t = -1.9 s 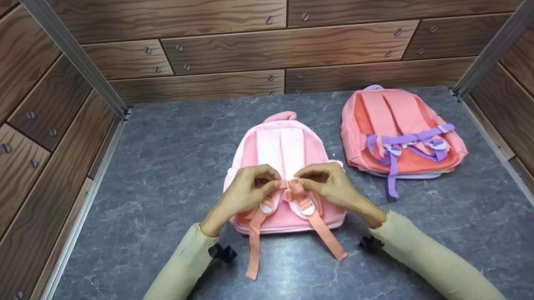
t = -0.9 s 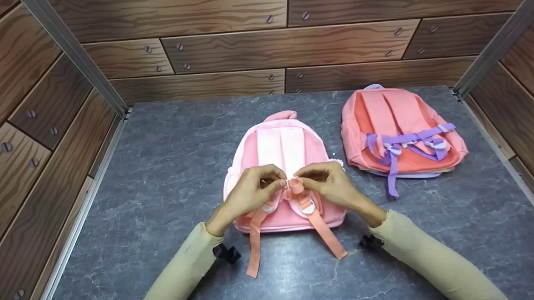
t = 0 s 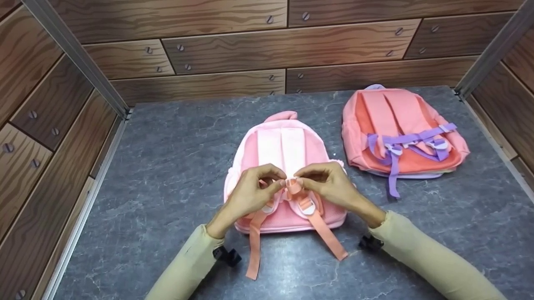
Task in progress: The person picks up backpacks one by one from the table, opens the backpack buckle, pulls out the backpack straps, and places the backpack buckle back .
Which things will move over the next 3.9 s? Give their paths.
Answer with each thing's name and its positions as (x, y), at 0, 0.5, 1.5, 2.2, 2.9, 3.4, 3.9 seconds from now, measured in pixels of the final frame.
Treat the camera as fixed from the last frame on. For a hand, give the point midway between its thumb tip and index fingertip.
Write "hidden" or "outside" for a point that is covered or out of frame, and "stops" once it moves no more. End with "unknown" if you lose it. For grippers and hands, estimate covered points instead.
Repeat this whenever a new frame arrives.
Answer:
right hand: (302, 182) (302, 182) (303, 181) (303, 184) (306, 181) (310, 181) (319, 178)

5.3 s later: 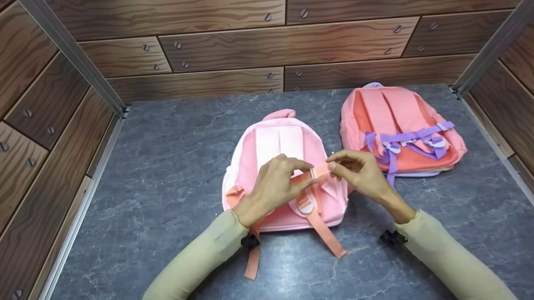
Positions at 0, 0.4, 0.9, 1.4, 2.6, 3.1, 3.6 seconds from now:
left hand: (322, 178) (328, 177) (329, 179) (330, 179) stops

